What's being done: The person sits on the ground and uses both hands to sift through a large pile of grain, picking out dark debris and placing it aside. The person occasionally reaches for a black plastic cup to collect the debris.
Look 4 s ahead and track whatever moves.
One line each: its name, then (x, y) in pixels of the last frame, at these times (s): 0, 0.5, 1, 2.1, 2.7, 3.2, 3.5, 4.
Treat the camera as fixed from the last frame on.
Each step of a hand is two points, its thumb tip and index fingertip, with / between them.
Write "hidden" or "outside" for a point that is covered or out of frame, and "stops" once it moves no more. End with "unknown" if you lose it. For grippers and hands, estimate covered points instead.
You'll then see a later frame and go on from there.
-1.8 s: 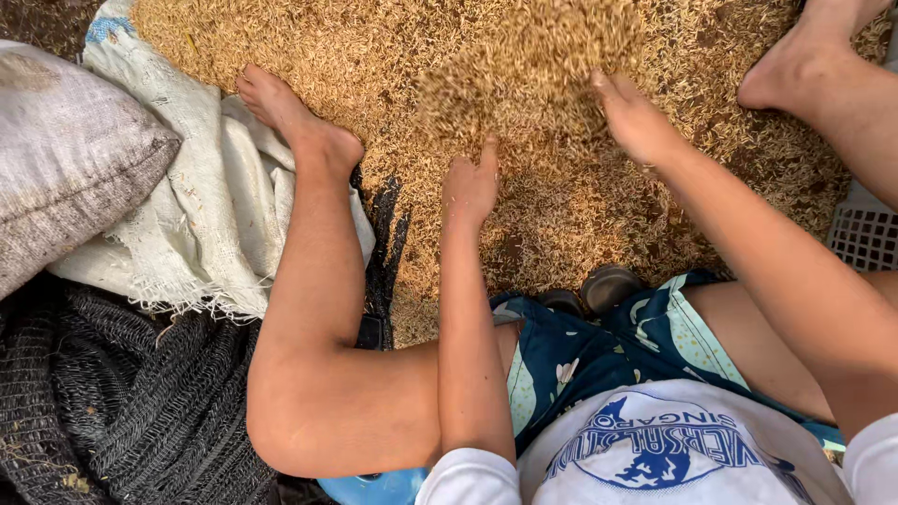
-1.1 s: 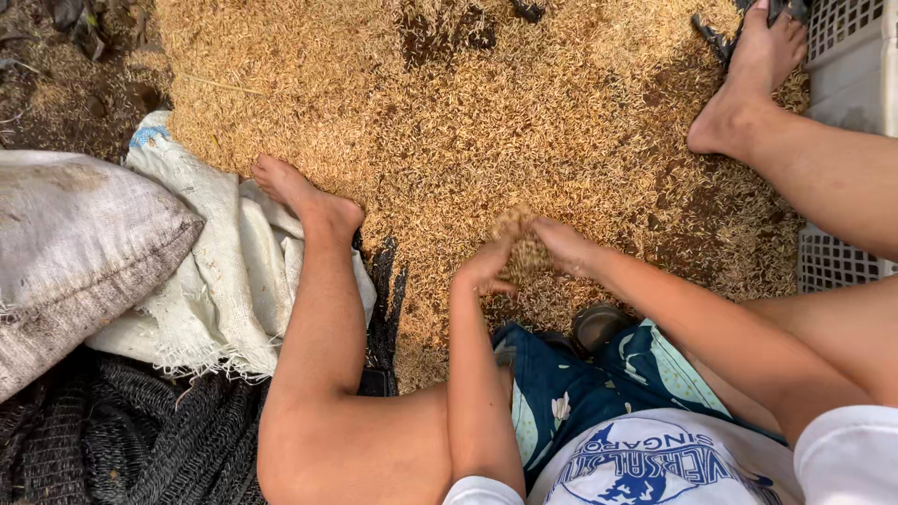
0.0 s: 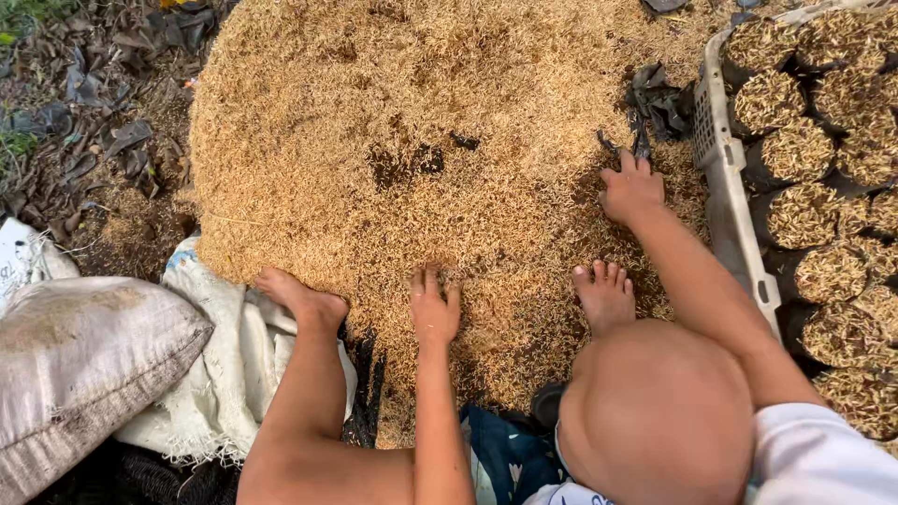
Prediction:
small black plastic planting bag: (629, 144) (628, 174) (446, 252) (417, 299) (442, 274) (417, 280) (416, 288) (424, 287)
left hand: (456, 280)/(429, 260) (316, 259)/(294, 239) (439, 268)/(444, 242) (401, 308)/(403, 295) (429, 295)/(420, 267) (438, 301)/(423, 288) (440, 298)/(421, 279) (429, 318)/(417, 285)
right hand: (596, 201)/(601, 175) (629, 174)/(640, 161) (481, 227)/(480, 217) (461, 268)/(441, 270) (495, 279)/(483, 248) (419, 271)/(429, 244) (444, 289)/(432, 279) (495, 270)/(480, 248)

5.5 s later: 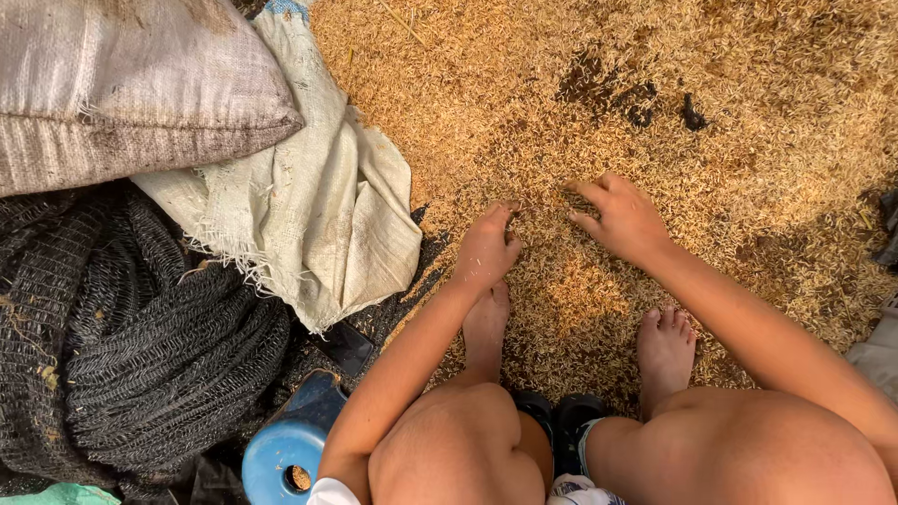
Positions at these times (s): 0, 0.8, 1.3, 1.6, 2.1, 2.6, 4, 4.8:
small black plastic planting bag: (535, 222) (526, 224) (522, 209) (516, 197) (503, 206) (501, 175) (533, 231) (530, 240)
left hand: (513, 238)/(514, 203) (504, 232)/(487, 240) (494, 221)/(477, 216) (502, 206)/(491, 168) (500, 200)/(494, 174) (474, 164)/(484, 144) (508, 227)/(518, 203) (514, 233)/(514, 229)
right hand: (573, 219)/(578, 198) (548, 276)/(545, 260) (735, 295)/(725, 275) outside (627, 213)/(624, 193) (600, 271)/(607, 237) (540, 252)/(560, 218) (521, 292)/(520, 253)

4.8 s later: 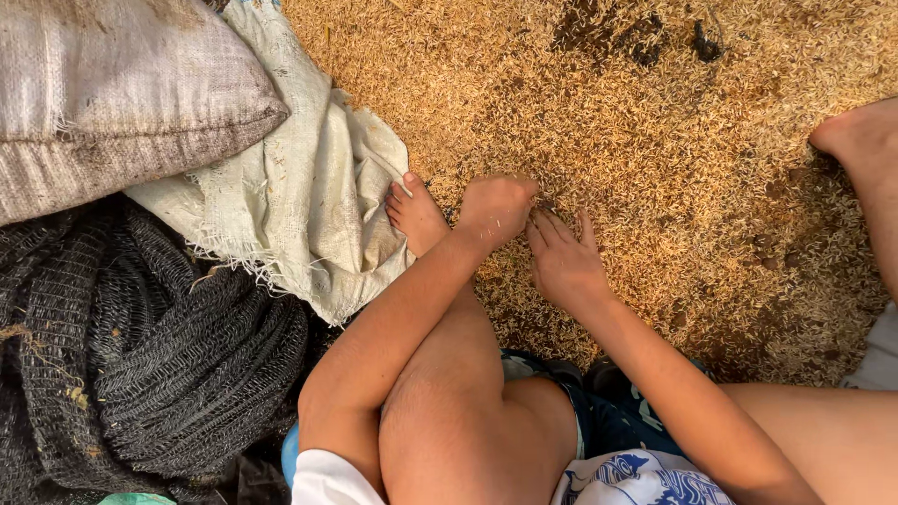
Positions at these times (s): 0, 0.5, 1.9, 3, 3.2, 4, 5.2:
small black plastic planting bag: (540, 205) (528, 222) (524, 209) (573, 194) (578, 197) (538, 212) (562, 209)
left hand: (523, 199)/(522, 196) (426, 240)/(413, 220) (492, 198)/(509, 191) (550, 197)/(553, 190) (552, 200)/(556, 185) (527, 196)/(521, 183) (545, 200)/(534, 198)
right hand: (536, 260)/(531, 220) (533, 240)/(528, 217) (662, 209)/(669, 192) (548, 260)/(565, 201) (545, 262)/(550, 212) outside (595, 195)/(611, 169)

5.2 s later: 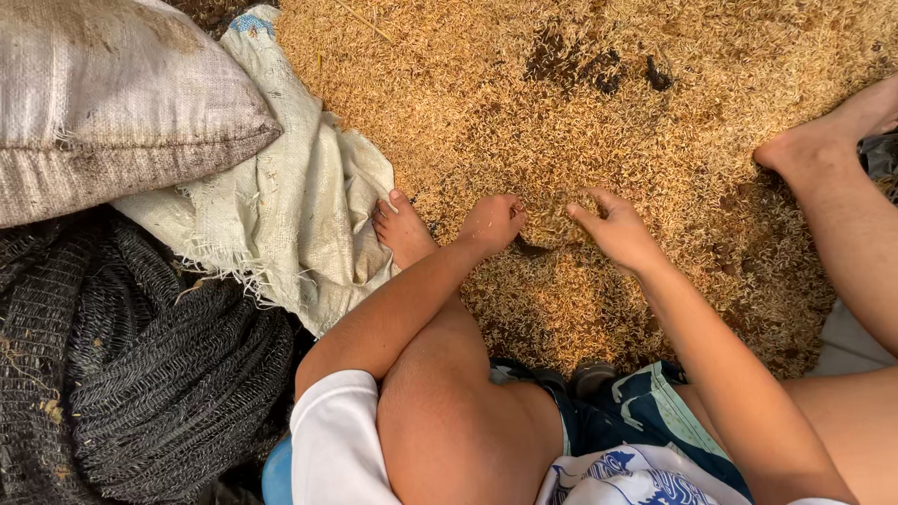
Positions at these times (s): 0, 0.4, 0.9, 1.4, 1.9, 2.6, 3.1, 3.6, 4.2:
small black plastic planting bag: (539, 227) (540, 231) (534, 234) (534, 249) (532, 252) (541, 248) (538, 256) (532, 235) (523, 241)
left hand: (522, 219)/(512, 217) (524, 224)/(515, 217) (518, 232)/(516, 228) (525, 264)/(511, 288) (506, 280)/(500, 277) (514, 249)/(510, 250) (537, 244)/(537, 239) (519, 234)/(502, 223) (513, 238)/(503, 236)
right hand: (568, 212)/(582, 189) (531, 289)/(542, 237) (546, 269)/(531, 241) (542, 269)/(544, 252) (540, 263)/(538, 256) (517, 306)/(527, 258) (589, 261)/(582, 229) (551, 247)/(553, 224) (530, 278)/(519, 245)

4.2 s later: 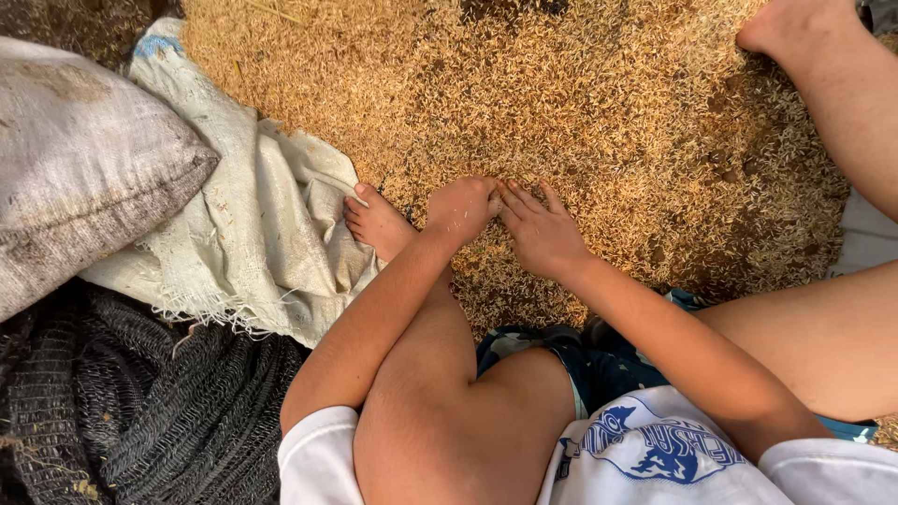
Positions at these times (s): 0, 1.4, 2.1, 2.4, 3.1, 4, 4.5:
small black plastic planting bag: (505, 196) outside outside hidden hidden hidden hidden
crumpled bunch of black plastic bags: outside outside outside outside (826, 11) (702, 131) (702, 131)
black smartphone: hidden hidden hidden hidden hidden (370, 337) (383, 314)
left hand: (494, 196)/(485, 196) (443, 170)/(447, 161) (445, 189)/(443, 161) (379, 173)/(379, 153) (345, 200)/(336, 219) (450, 315)/(447, 306) (362, 322)/(353, 316)
right hand: (521, 233)/(502, 202) outside outside outside (858, 7)/outside (592, 98)/(607, 65) (404, 149)/(386, 145)

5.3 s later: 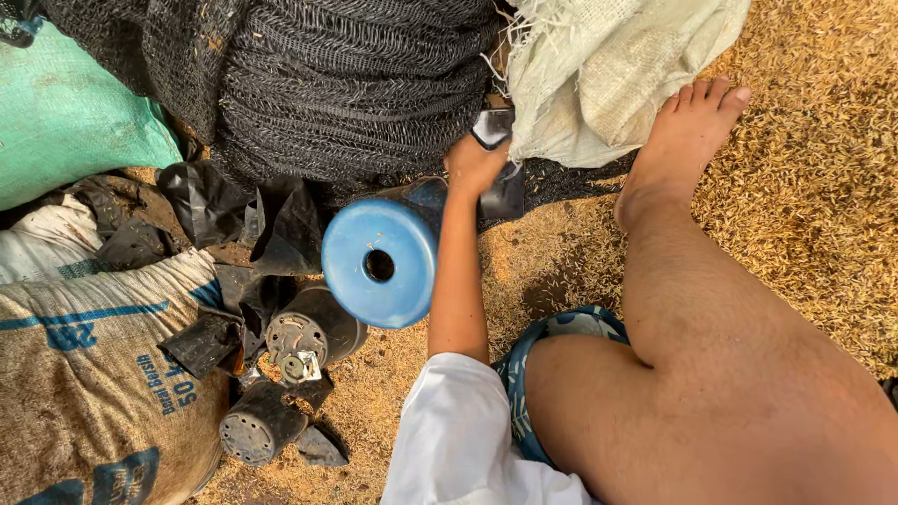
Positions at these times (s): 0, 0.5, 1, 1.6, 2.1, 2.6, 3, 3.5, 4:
small black plastic planting bag: hidden hidden hidden hidden hidden hidden hidden (843, 283) (793, 279)
black smartphone: (495, 154) (503, 171) (483, 129) (468, 149) (469, 155) (471, 154) (431, 104) (506, 119) (506, 119)
left hand: (509, 140)/(479, 133) (515, 138)/(473, 109) (526, 147)/(460, 102) (497, 160)/(429, 150) (502, 166)/(429, 151) (504, 164)/(431, 150) (458, 102)/(392, 105) (715, 100)/(721, 12) (784, 249)/(787, 240)
right hand: (747, 112)/(718, 90) (699, 149)/(714, 92) unknown

